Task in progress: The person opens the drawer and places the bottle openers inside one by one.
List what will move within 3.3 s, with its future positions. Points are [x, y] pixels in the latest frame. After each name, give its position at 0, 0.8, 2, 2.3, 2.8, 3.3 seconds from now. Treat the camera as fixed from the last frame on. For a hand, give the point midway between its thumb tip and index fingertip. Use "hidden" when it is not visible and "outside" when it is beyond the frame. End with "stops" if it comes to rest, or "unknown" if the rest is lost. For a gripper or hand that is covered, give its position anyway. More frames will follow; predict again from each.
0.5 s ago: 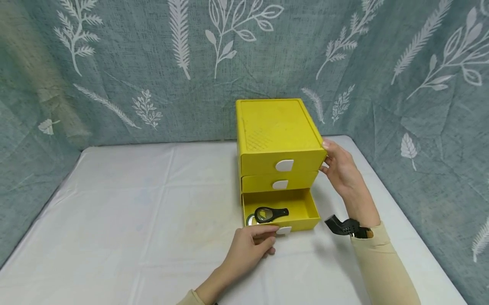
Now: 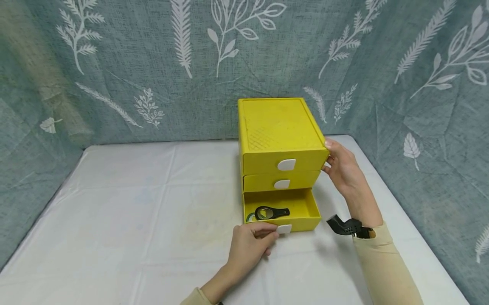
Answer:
yellow plastic drawer with white handle: [282, 216] [283, 214] [279, 202] [279, 200] stops
left hand: [269, 229] [269, 225] [264, 207] [264, 205] [263, 201] [263, 199]

